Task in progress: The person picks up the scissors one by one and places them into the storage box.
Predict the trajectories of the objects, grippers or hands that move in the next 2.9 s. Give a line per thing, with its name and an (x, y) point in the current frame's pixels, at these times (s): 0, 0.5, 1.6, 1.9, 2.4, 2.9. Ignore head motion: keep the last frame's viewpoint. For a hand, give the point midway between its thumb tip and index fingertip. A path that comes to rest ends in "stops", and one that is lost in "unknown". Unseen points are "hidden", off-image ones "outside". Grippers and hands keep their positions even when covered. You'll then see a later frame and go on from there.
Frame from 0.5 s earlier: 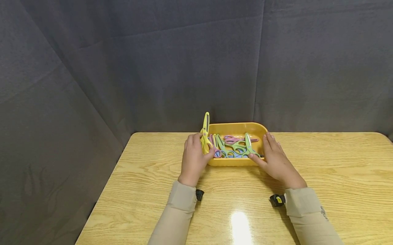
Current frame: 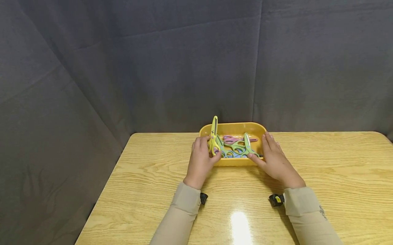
yellow scissors: (214, 136) (220, 138) (221, 146) stops
left hand: (215, 143) (220, 145) (218, 149) (222, 150) (225, 152) unknown

